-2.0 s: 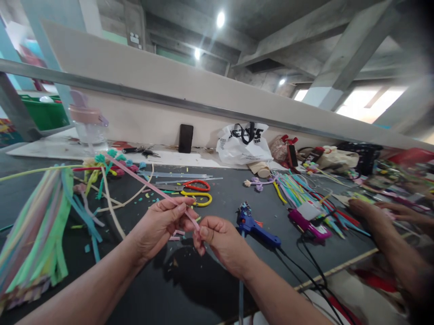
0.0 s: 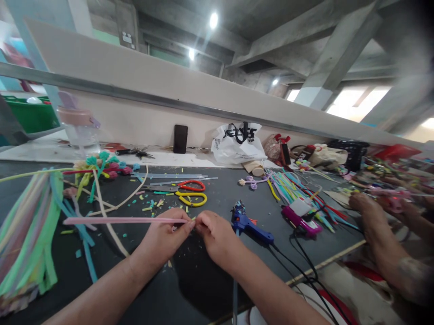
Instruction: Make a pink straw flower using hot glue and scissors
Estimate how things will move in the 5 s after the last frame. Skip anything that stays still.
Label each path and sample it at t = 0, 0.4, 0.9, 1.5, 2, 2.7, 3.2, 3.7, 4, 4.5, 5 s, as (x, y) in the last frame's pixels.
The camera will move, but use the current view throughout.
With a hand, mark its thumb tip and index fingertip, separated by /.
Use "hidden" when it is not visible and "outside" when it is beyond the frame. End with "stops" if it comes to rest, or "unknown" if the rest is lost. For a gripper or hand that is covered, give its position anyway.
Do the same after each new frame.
pink fuzzy craft stem (pipe cleaner): (129, 220) (146, 203) (165, 197) (167, 197) (155, 192) (140, 199) (129, 200) (139, 206) (155, 199) (196, 237) (195, 225)
left hand: (194, 222)/(193, 232) (198, 226)/(200, 229) (201, 230)/(198, 234) (202, 225)/(198, 232) (197, 222)/(196, 225) (198, 226)/(199, 224) (193, 223)/(195, 223) (194, 224)/(197, 225) (186, 223)/(198, 211) (186, 227)/(196, 227) (187, 230)/(193, 234)
right hand: (198, 226)/(196, 234) (194, 229)/(200, 233) (197, 234)/(206, 229) (198, 227)/(202, 223) (197, 220)/(194, 234) (199, 225)/(202, 236) (199, 224)/(199, 234) (205, 222)/(206, 229) (211, 216)/(210, 225) (199, 244)/(200, 255) (196, 226)/(199, 238)

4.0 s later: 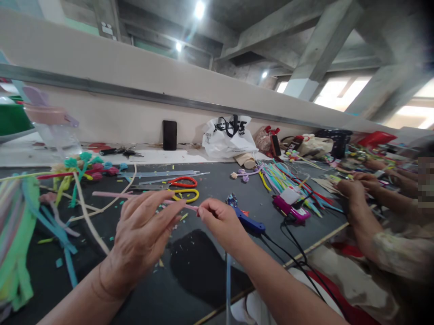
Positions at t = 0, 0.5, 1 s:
pink fuzzy craft stem (pipe cleaner): (139, 198) (185, 233) (184, 221)
left hand: (174, 219)/(186, 206) (174, 223)/(185, 223) (176, 226)/(183, 230)
right hand: (200, 211)/(199, 219) (189, 239)/(190, 250) (184, 222)/(188, 234)

